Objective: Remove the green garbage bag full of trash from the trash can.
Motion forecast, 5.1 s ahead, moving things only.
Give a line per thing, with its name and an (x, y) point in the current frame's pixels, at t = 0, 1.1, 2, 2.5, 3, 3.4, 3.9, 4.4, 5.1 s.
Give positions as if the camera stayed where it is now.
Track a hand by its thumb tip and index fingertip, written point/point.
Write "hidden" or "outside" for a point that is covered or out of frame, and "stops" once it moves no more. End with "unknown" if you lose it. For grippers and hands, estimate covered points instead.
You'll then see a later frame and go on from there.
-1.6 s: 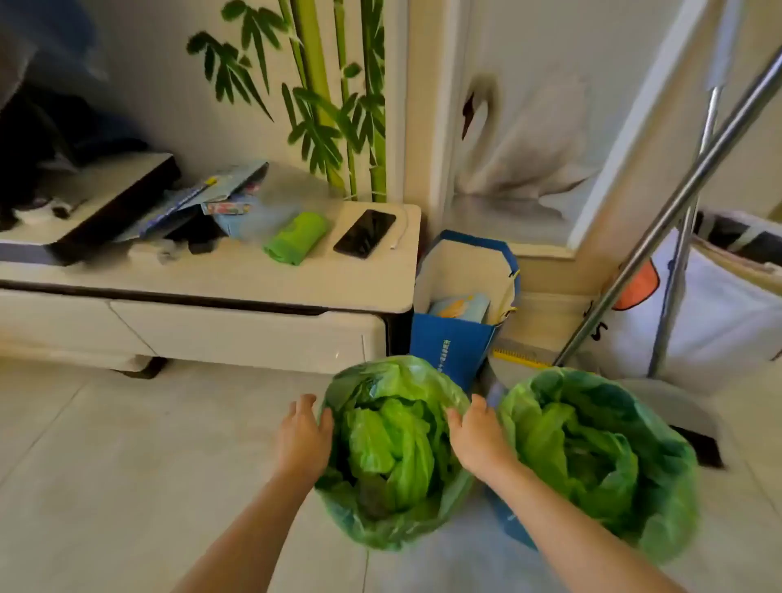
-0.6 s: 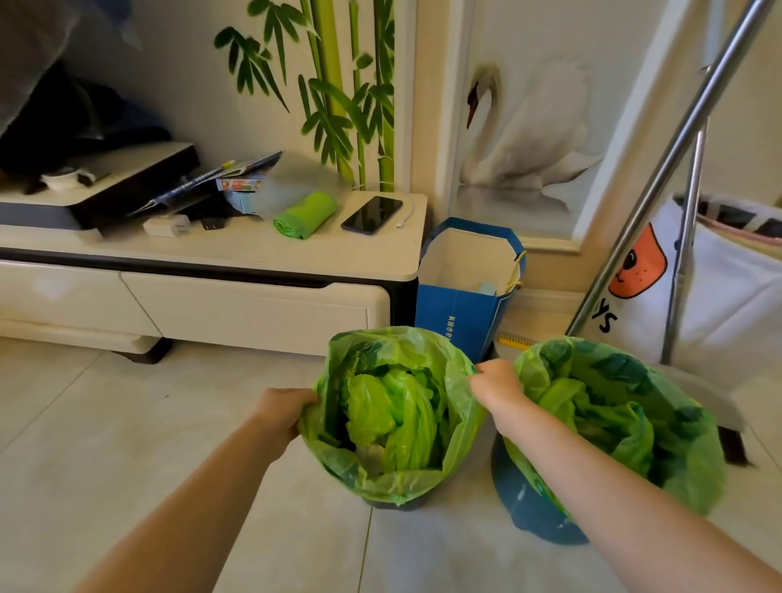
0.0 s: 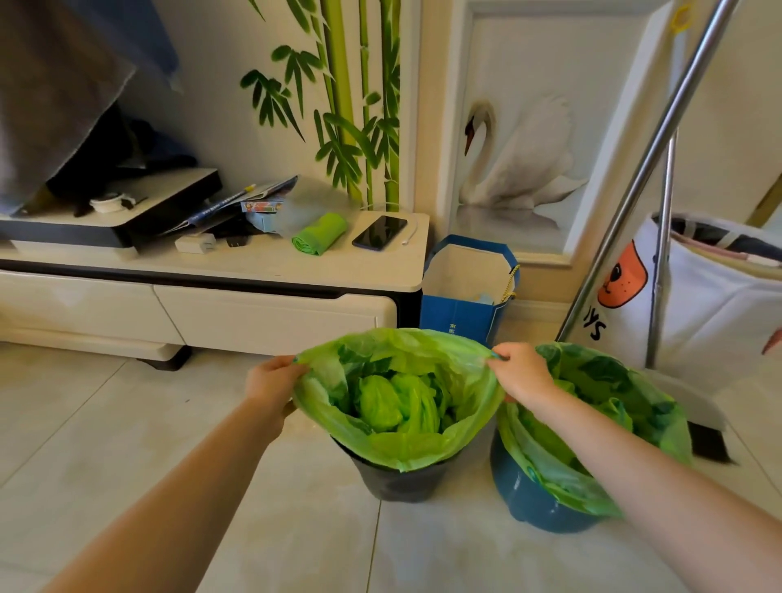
green drawstring garbage bag: (398, 399) (406, 399) (411, 390) (426, 382) (488, 565) outside (415, 523) (388, 505) (398, 537)
left hand: (306, 372)/(307, 364) (299, 372)/(283, 351) (266, 288)/(277, 280) (207, 239)/(227, 233) (185, 248)/(214, 244) (311, 458)/(319, 472) (258, 430)/(272, 419) (233, 442)/(242, 437) (302, 451)/(312, 436)
right hand: (490, 360)/(493, 377) (490, 365)/(513, 372) (526, 255)/(521, 268) (641, 199)/(632, 226) outside (650, 499)/outside (576, 431)/(577, 454) (537, 462)/(531, 474) (559, 485)/(548, 482)

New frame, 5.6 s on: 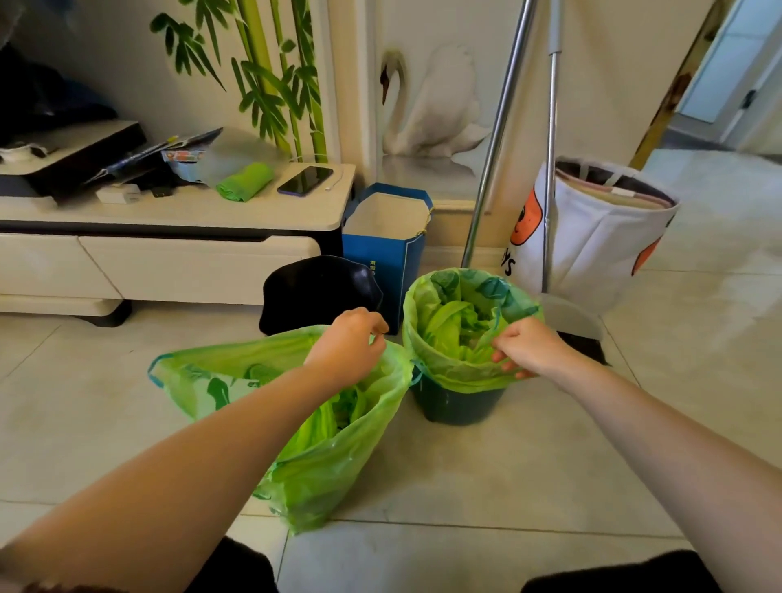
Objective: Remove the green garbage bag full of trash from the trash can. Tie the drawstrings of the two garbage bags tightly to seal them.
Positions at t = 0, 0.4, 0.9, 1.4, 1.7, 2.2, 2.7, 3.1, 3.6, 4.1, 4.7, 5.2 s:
green drawstring garbage bag: (467, 328) (467, 328) (469, 327) (470, 312) (473, 302) (461, 317) (470, 285) (485, 222) (526, 177) (551, 365) (467, 430) (475, 429)
left hand: (380, 332)/(386, 325) (389, 335)/(394, 342) (411, 332)/(399, 339) (404, 296)/(405, 297) (384, 275)/(385, 276) (381, 311)/(377, 315) (377, 237)/(389, 236) (373, 125)/(384, 122) outside (411, 107)/(425, 122) (372, 373)/(377, 384) (427, 408)/(412, 330)
right hand: (498, 340)/(491, 352) (532, 334)/(532, 349) (524, 339)/(524, 345) (541, 307)/(534, 306) (557, 306)/(551, 299) (545, 326)/(540, 328) (561, 255)/(549, 249) (595, 126)/(581, 123) outside (724, 137)/(708, 137) (566, 378)/(557, 386) (533, 385)/(552, 383)

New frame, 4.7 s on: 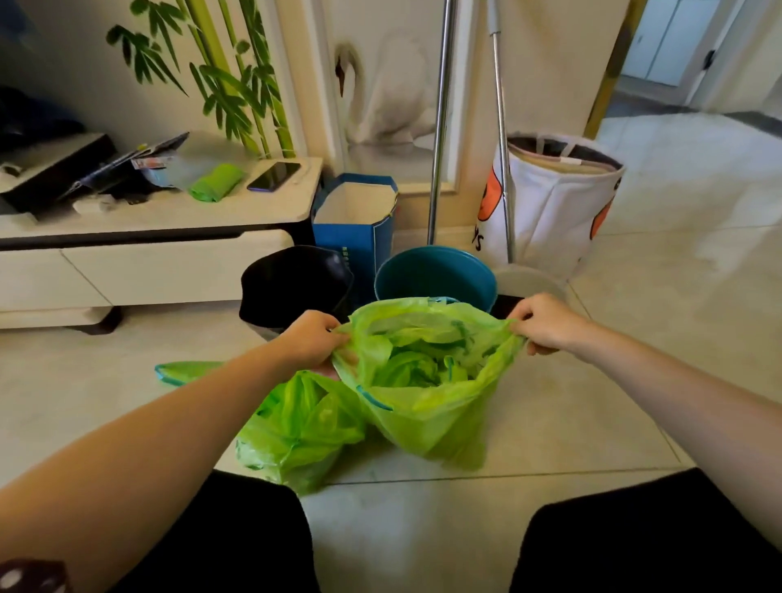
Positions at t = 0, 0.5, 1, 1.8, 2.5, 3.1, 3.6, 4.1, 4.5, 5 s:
green drawstring garbage bag: (430, 377) (438, 376) (439, 376) (434, 370) (408, 364) (403, 379) (402, 384) (415, 399) (430, 399) (428, 415)
left hand: (346, 337)/(350, 346) (393, 361)/(378, 298) (388, 403)/(397, 382) (414, 361)/(407, 365) (390, 267)/(397, 272) (379, 233)/(390, 229) (382, 241)/(393, 220) (458, 347)/(435, 281) (460, 325)/(433, 305) (447, 334)/(429, 355)
right hand: (514, 326)/(507, 333) (487, 335)/(503, 332) (442, 304)/(461, 317) (442, 281)/(441, 290) (433, 210)/(425, 215) (422, 232)/(417, 230) (398, 260)/(395, 265) (400, 215)/(403, 232) (415, 192)/(412, 200) (436, 192)/(432, 196)

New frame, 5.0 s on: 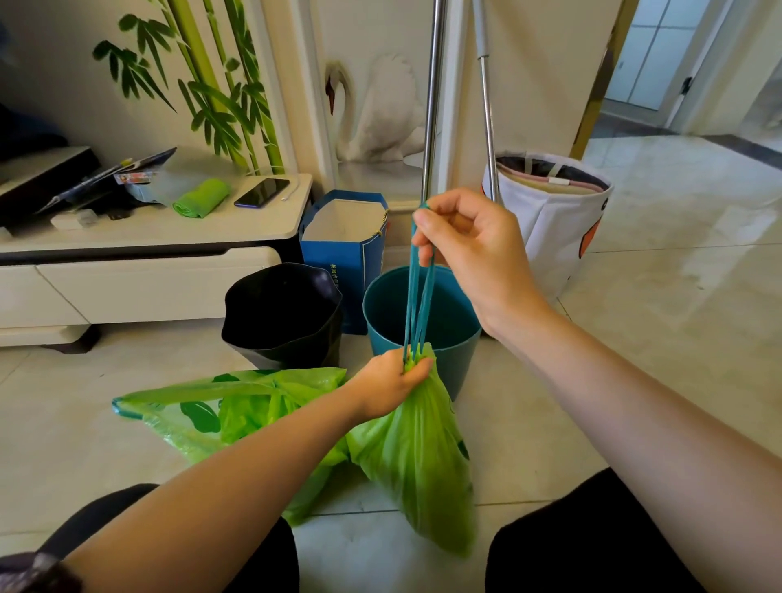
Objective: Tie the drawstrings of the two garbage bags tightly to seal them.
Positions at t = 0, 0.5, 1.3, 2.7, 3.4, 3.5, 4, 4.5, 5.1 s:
green drawstring garbage bag: (415, 450) (405, 438) (397, 442) (396, 446) (397, 446) (398, 446) (399, 449) (399, 442) (398, 440)
left hand: (436, 359)/(418, 381) (410, 349)/(411, 344) (403, 346)/(416, 357) (400, 372)/(405, 363) (390, 369)/(381, 356) (385, 366)/(379, 357) (388, 362)/(384, 357) (395, 374)/(389, 366) (383, 377)/(389, 367)
right hand: (422, 217)/(419, 221) (412, 261)/(406, 219) (394, 274)/(398, 267) (411, 370)/(399, 349) (395, 364)/(401, 375) (398, 369)/(390, 375) (389, 347)/(389, 349) (404, 314)/(405, 317) (428, 302)/(420, 306)

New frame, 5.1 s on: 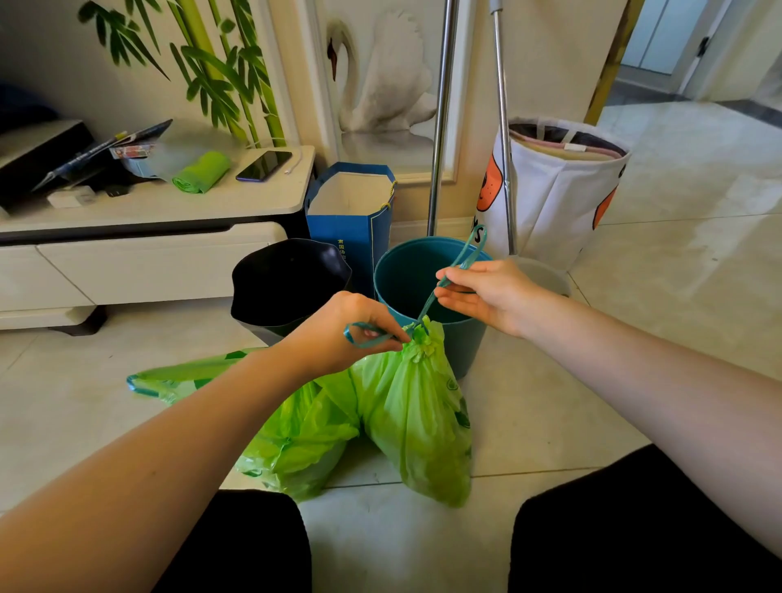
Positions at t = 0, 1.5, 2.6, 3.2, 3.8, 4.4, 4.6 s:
green drawstring garbage bag: (299, 425) (299, 425) (277, 417) (266, 397) (271, 398) (265, 400) (257, 403)
left hand: (404, 349)/(410, 339) (295, 439)/(301, 420) (157, 398)/(145, 410) (134, 375)/(129, 388) (135, 364)/(126, 383) (125, 345)/(123, 357) (115, 315)/(116, 323)
right hand: (446, 272)/(438, 276) (378, 305)/(373, 297) (309, 381)/(331, 378) (313, 347)/(322, 316) (321, 355)/(334, 333) (332, 319)/(340, 330) (322, 282)/(325, 290)

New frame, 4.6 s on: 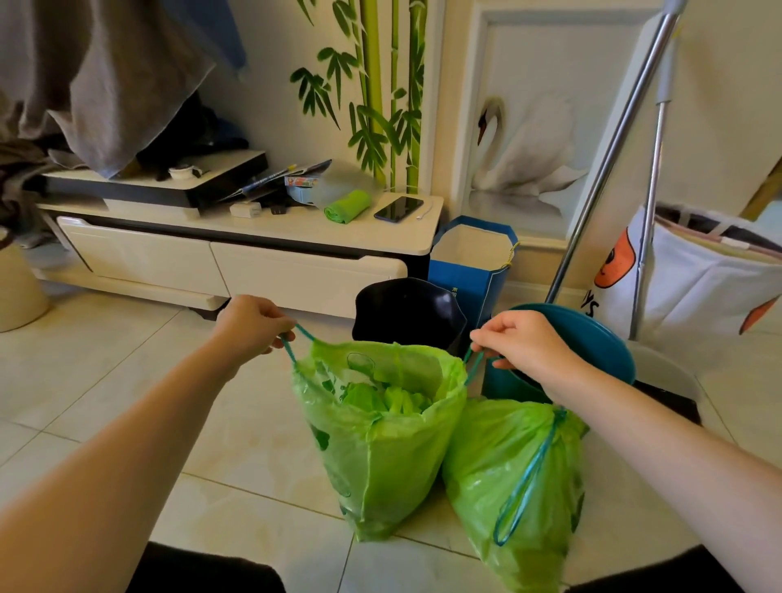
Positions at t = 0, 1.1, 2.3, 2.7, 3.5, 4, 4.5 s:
green drawstring garbage bag: (381, 430) (406, 442) (411, 450) (414, 449) (421, 454) (425, 457) (419, 458)
left hand: (292, 320)/(291, 326) (322, 239)/(326, 241) (436, 279)/(436, 283) (424, 269)/(434, 272) (466, 389)/(453, 339) (442, 389)/(429, 365) (425, 395)/(412, 394)
right hand: (474, 332)/(474, 340) (481, 267)/(473, 250) (427, 309)/(417, 290) (420, 307)/(416, 291) (442, 287)/(436, 301) (466, 271)/(448, 281) (444, 278)/(432, 275)

